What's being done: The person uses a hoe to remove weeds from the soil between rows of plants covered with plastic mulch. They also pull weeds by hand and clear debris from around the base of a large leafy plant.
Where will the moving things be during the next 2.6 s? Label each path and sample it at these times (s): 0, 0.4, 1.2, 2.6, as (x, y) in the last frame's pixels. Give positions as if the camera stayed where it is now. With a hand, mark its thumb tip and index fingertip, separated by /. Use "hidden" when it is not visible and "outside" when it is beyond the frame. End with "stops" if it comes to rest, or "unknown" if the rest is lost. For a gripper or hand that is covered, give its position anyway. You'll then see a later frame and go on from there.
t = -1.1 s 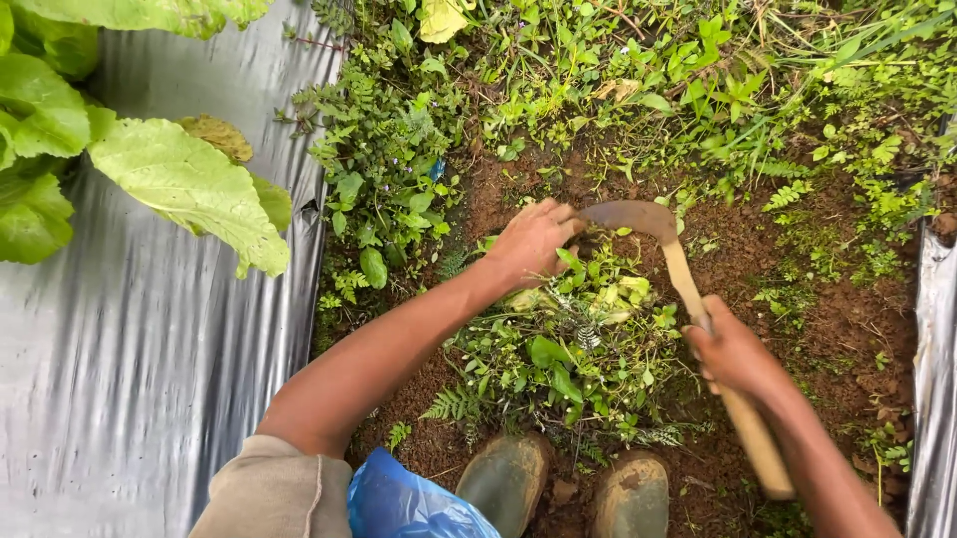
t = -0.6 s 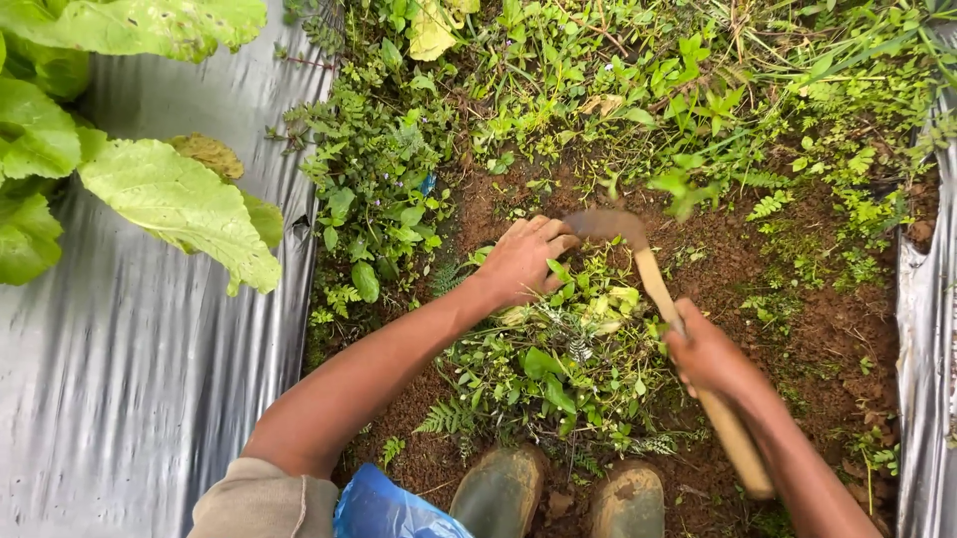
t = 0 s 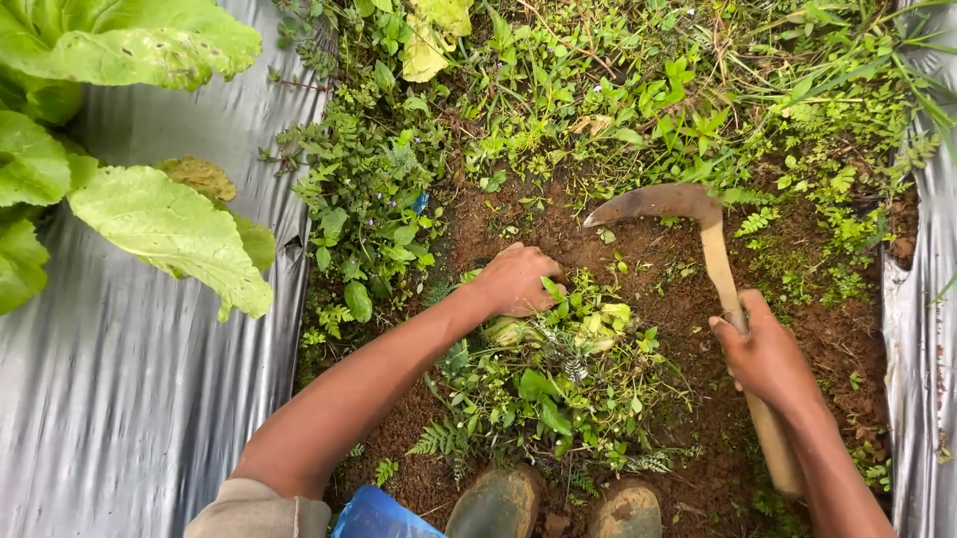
curved hand hoe with wooden handle: (727, 290) (695, 309) (691, 309) (718, 302)
left hand: (555, 298)/(561, 281) (550, 202)/(525, 183) (568, 272)/(557, 284) (591, 311)/(597, 297)
right hand: (715, 330)/(716, 328) (695, 353)/(699, 340) (692, 353)/(698, 335) (743, 352)/(737, 324)

